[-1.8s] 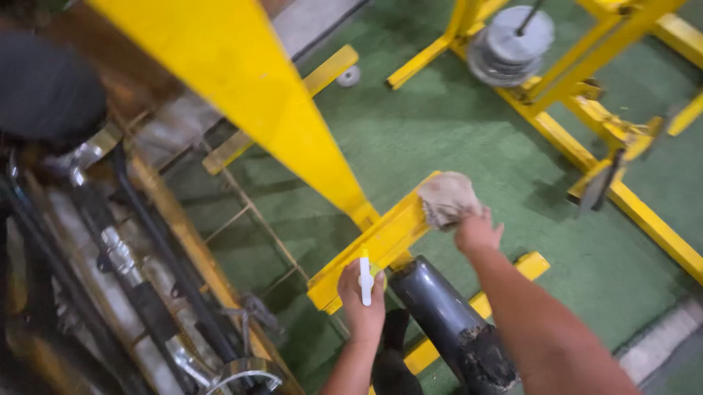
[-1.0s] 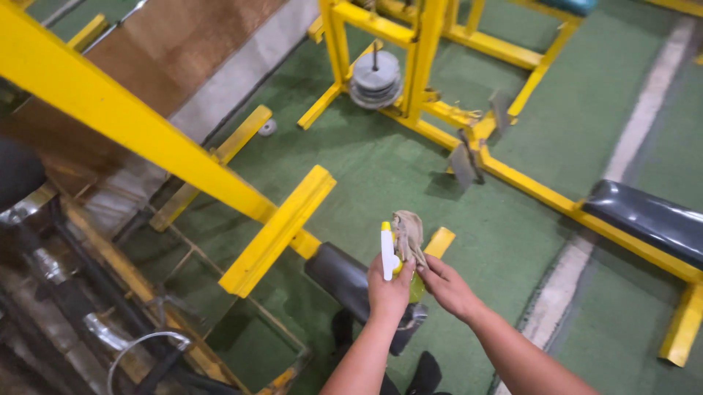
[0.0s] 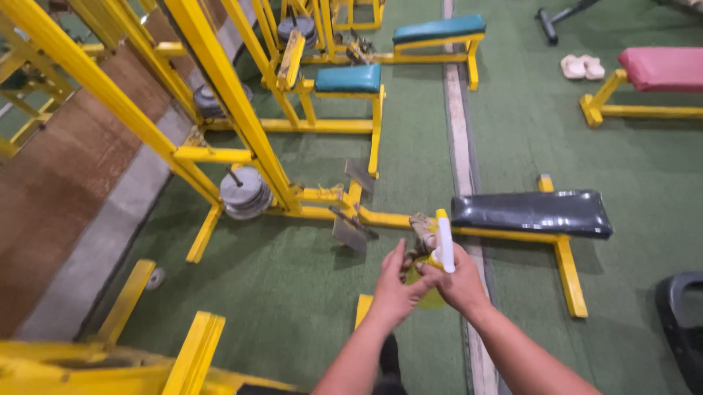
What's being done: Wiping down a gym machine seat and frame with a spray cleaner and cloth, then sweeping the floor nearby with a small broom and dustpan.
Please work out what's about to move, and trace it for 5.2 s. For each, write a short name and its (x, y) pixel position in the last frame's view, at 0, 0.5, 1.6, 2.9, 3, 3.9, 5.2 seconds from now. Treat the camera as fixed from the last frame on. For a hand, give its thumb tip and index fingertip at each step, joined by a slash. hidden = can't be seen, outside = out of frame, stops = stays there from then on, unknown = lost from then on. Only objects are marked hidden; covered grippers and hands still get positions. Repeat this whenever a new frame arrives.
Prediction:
yellow-green spray bottle with white trigger head: (435, 269) (423, 221) (476, 110) (420, 63) (425, 58) (499, 33) outside
beige cleaning cloth: (422, 234) (405, 193) (448, 142) (410, 97) (415, 90) (474, 38) outside
left hand: (442, 278)/(401, 240) (400, 209)/(404, 209) (446, 132)/(456, 142) (403, 83)/(415, 90) (409, 77)/(422, 83) (467, 27)/(477, 35) outside
right hand: (425, 270)/(428, 247) (415, 216)/(420, 198) (470, 103)/(475, 91) (421, 61)/(422, 41) (426, 55)/(429, 34) (499, 31)/(500, 18) outside

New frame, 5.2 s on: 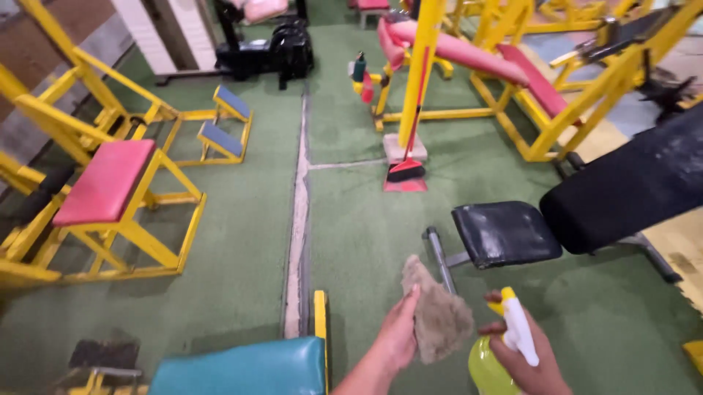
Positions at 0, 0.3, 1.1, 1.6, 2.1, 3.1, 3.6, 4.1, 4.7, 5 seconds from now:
yellow-green spray bottle with white trigger head: (503, 351) (493, 289) (399, 169) (401, 114) (360, 66) (336, 33) (323, 11) (310, 5) (308, 1) (303, 5)
beige cleaning cloth: (438, 312) (438, 272) (358, 161) (340, 120) (305, 88) (288, 34) (287, 23) (276, 18) (274, 18) (268, 27)
left hand: (413, 289)/(427, 289) (419, 254)/(432, 260) (345, 145)/(351, 154) (323, 110)/(334, 117) (291, 82)/(297, 87) (281, 29)/(281, 34) (280, 16)/(281, 24) (271, 12)/(274, 17) (272, 14)/(274, 17) (277, 25)/(277, 30)
right hand: (498, 349)/(493, 298) (487, 288)/(478, 244) (397, 168)/(385, 139) (398, 113)/(389, 95) (358, 66)/(348, 52) (334, 33)/(332, 22) (322, 10)/(317, 0) (307, 6)/(305, 4) (305, 0)/outside (299, 4)/outside

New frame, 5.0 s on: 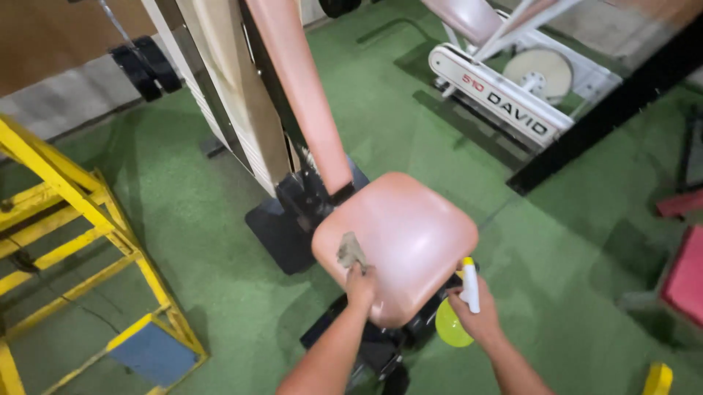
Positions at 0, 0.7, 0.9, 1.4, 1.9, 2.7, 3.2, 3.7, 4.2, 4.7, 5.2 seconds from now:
yellow-green spray bottle with white trigger head: (459, 309) (444, 239) (446, 239) (447, 241) (436, 221) (425, 210) (429, 213) (428, 210) (426, 214) (423, 208) (423, 207)
beige cleaning cloth: (351, 252) (390, 265) (392, 263) (390, 243) (385, 228) (358, 249) (338, 249) (364, 259) (394, 279) (365, 227) (358, 217)
left hand: (370, 267)/(366, 268) (431, 278)/(392, 258) (430, 277)/(398, 256) (407, 276)/(401, 241) (407, 243)/(392, 227) (389, 251)/(362, 240) (358, 254)/(342, 244) (393, 259)/(367, 249) (422, 289)/(407, 273) (388, 238)/(380, 219) (378, 225)/(365, 211)
right hand: (451, 298)/(462, 271) (441, 238)/(444, 206) (445, 237)/(449, 205) (444, 238)/(451, 209) (430, 212)/(439, 193) (415, 207)/(422, 198) (423, 209)/(430, 203) (420, 206)/(427, 197) (419, 209)/(427, 200) (415, 205)/(421, 196) (415, 203)/(422, 196)

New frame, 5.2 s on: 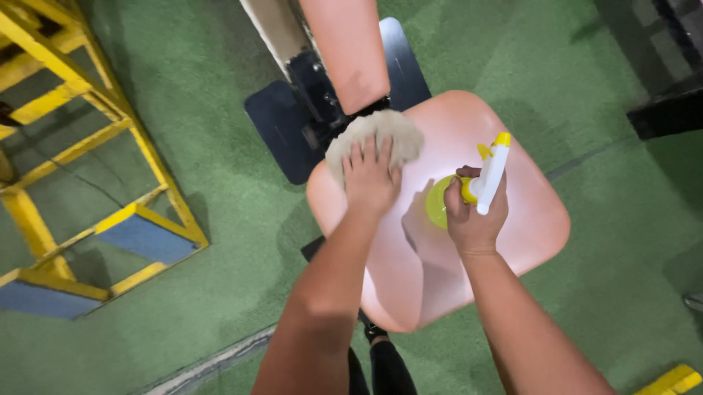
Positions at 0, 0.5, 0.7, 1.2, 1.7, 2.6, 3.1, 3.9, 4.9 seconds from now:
yellow-green spray bottle with white trigger head: (464, 192) (464, 199) (465, 199) (457, 194) (463, 195) (525, 281) (531, 246) (508, 219) (485, 211)
beige cleaning cloth: (373, 147) (385, 243) (385, 243) (385, 240) (382, 240) (400, 229) (418, 230) (411, 170) (365, 168)
left hand: (397, 168)/(388, 140) (442, 302)/(396, 237) (434, 300)/(394, 235) (438, 297)/(395, 234) (430, 298)/(394, 234) (424, 232)/(412, 218) (453, 239)/(432, 217) (441, 197)/(428, 166) (406, 167)/(379, 152)
right hand: (455, 179)/(471, 174) (455, 188)/(482, 168) (457, 188)/(488, 162) (449, 187)/(482, 158) (451, 185)/(487, 155) (497, 278)/(490, 232) (518, 241)/(527, 191) (491, 209)/(496, 207) (473, 205)/(481, 197)

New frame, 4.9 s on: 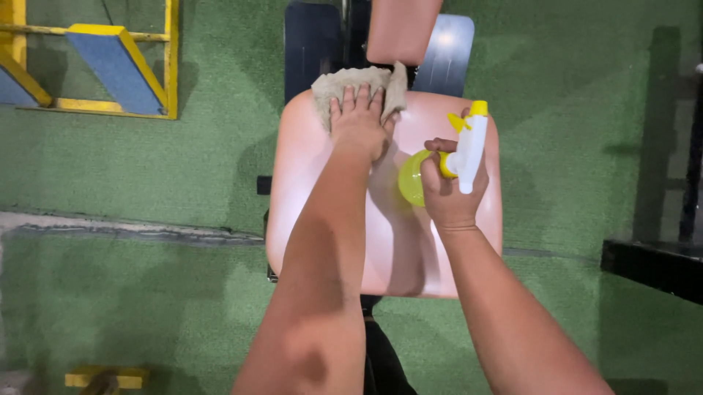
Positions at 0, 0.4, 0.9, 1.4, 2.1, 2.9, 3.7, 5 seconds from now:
yellow-green spray bottle with white trigger head: (440, 167) (443, 163) (386, 167) (401, 94) (407, 56) (404, 38) (377, 35) (377, 35)
beige cleaning cloth: (358, 97) (343, 176) (351, 232) (382, 183) (383, 150) (381, 142) (384, 144) (378, 196)
left hand: (396, 116)/(380, 91) (361, 214)/(356, 177) (365, 284)/(372, 238) (395, 225)/(403, 183) (411, 189)/(399, 147) (414, 181)/(398, 136) (391, 187)/(395, 147) (396, 243)/(394, 203)
right hand: (433, 160)/(443, 149) (437, 155)/(451, 140) (378, 158)/(407, 144) (392, 93)/(420, 81) (394, 70)/(426, 39) (406, 54)/(429, 25) (372, 143)/(383, 119) (383, 207)/(394, 178)

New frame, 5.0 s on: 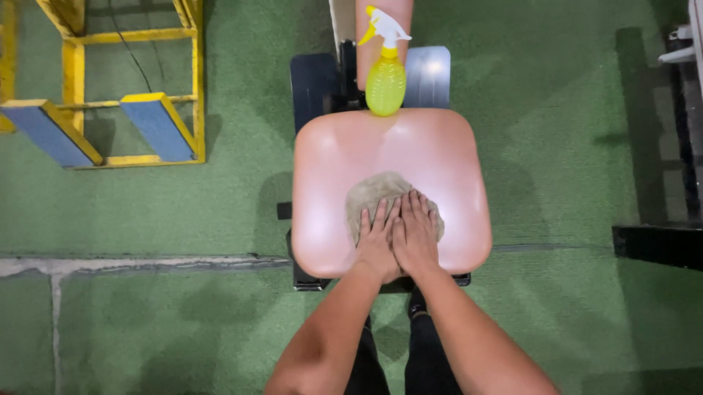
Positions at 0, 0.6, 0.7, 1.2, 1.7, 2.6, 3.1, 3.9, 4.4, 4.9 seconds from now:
beige cleaning cloth: (392, 211) (408, 163) (411, 158) (408, 145) (425, 138) (420, 230) (306, 213) (324, 249) (434, 256) (379, 199)
left hand: (410, 248)/(406, 215) (429, 194)/(421, 161) (432, 186)/(423, 153) (436, 163)/(427, 135) (443, 169)/(444, 145) (415, 275)/(427, 250) (328, 255)/(318, 218) (376, 293)/(352, 259) (464, 300)/(460, 266) (382, 238)/(378, 209)
right hand: (397, 220)/(405, 197) (415, 164)/(418, 146) (418, 156)/(419, 139) (429, 130)/(423, 130) (450, 143)/(452, 133) (419, 254)/(431, 234) (308, 237)/(305, 211) (343, 283)/(326, 253) (462, 287)/(452, 255) (375, 220)/(379, 191)

